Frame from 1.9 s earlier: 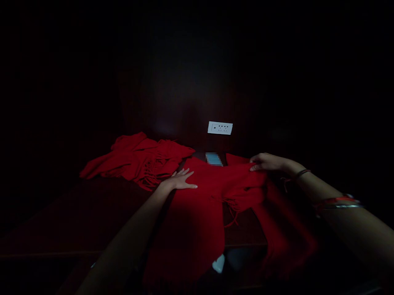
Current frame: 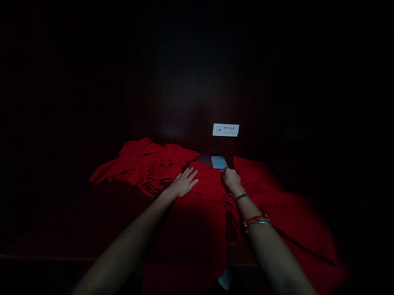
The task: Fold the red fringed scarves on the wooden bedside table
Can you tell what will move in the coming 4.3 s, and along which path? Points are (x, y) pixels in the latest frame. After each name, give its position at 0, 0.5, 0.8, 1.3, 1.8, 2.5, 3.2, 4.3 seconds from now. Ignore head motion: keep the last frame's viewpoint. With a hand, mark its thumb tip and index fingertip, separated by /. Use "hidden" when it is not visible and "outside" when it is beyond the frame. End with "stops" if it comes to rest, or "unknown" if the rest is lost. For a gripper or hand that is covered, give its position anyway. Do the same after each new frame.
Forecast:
left hand: (198, 181)/(197, 172) (195, 193)/(188, 174) (191, 194)/(186, 174) (192, 195)/(188, 173) (190, 191)/(190, 172) (193, 183)/(193, 176) (197, 182)/(197, 175) (199, 190)/(195, 176)
right hand: (224, 172)/(224, 172) (207, 171)/(209, 171) (196, 167)/(199, 166) (202, 163)/(203, 163) (196, 161)/(198, 161) (203, 168)/(204, 165) (230, 180)/(229, 179) (233, 182)/(230, 177)

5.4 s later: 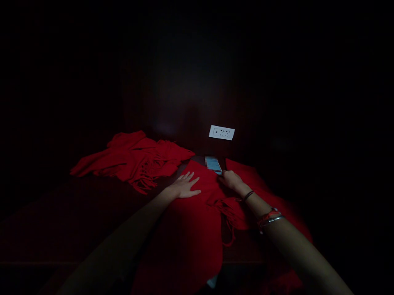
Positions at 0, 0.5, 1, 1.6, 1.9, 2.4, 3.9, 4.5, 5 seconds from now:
right hand: (221, 177)/(223, 177) (210, 173)/(211, 173) (212, 172)/(213, 170) (208, 199)/(206, 187) (214, 205)/(211, 193) (198, 189)/(200, 180) (226, 181)/(224, 181) (205, 187)/(205, 176) (203, 194)/(205, 182)

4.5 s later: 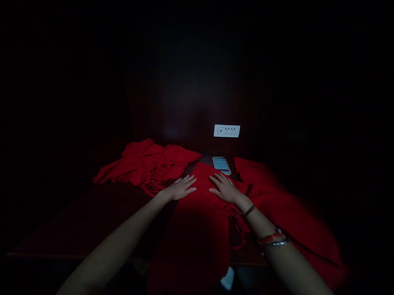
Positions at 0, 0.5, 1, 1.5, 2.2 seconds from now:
left hand: (196, 189)/(197, 179) (204, 188)/(204, 178) (199, 185)/(200, 177) (195, 184)/(195, 175) (196, 183)/(197, 174)
right hand: (212, 187)/(212, 177) (210, 195)/(212, 182) (203, 196)/(206, 179) (196, 175)/(199, 167) (218, 188)/(223, 176)

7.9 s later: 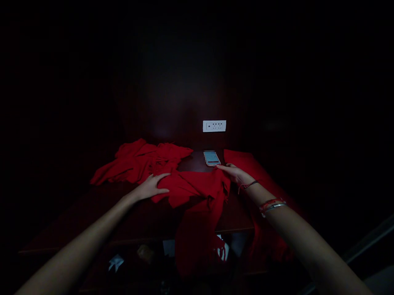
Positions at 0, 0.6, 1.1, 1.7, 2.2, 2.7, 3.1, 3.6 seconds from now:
red fringed scarf: (198, 195) (215, 201) (216, 205) (218, 203) (215, 200) (216, 206) (209, 213) (212, 210)
left hand: (168, 192)/(170, 175) (145, 159)/(139, 148) (161, 200)/(168, 196) (196, 168)/(193, 159) (196, 160)/(191, 151) (181, 194)/(182, 184) (180, 193)/(180, 184) (186, 190)/(185, 180)
right hand: (217, 169)/(219, 166) (225, 175)/(230, 163) (223, 177)/(227, 162) (219, 173)/(217, 169) (218, 165)/(218, 161) (201, 186)/(202, 176) (194, 173)/(198, 171) (208, 161)/(208, 161)

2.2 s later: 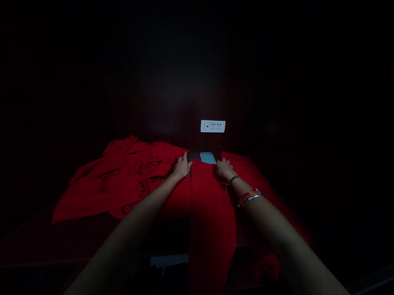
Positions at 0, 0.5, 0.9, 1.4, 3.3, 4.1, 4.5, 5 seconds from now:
red fringed scarf: (211, 206) (211, 213) (203, 221) (207, 218) (208, 202) (200, 208) (200, 214) (199, 217)
left hand: (192, 161)/(186, 152) (173, 199)/(175, 188) (172, 199)/(173, 188) (179, 195)/(179, 184) unknown
right hand: (215, 168)/(215, 164) (195, 191)/(197, 180) (189, 176)/(194, 174) (204, 164)/(204, 163) (225, 168)/(225, 160) (210, 194)/(210, 182) (221, 208)/(222, 192) (220, 203)/(221, 191)

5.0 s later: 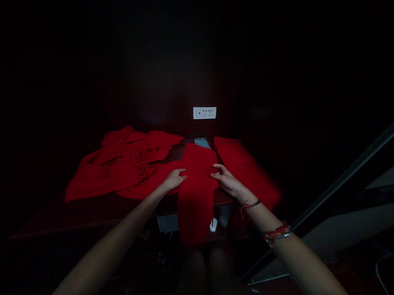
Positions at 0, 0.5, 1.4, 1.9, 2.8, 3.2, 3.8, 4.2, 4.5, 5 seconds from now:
red fringed scarf: (197, 188) (203, 194) (205, 192) (205, 186) (203, 185) (203, 185) (204, 187) (203, 190) stops
left hand: (186, 176)/(186, 170) (189, 180)/(186, 170) (191, 165)/(189, 159) (193, 156)/(191, 150) (193, 158)/(193, 152) (194, 161)/(193, 153) (185, 162)/(184, 152) (131, 184)/(128, 165) (135, 173)/(138, 163) (186, 175)/(181, 166)
right hand: (213, 175)/(213, 166) (222, 184)/(218, 171) (199, 169)/(201, 162) (196, 157)/(198, 151) (199, 162)/(199, 156) unknown

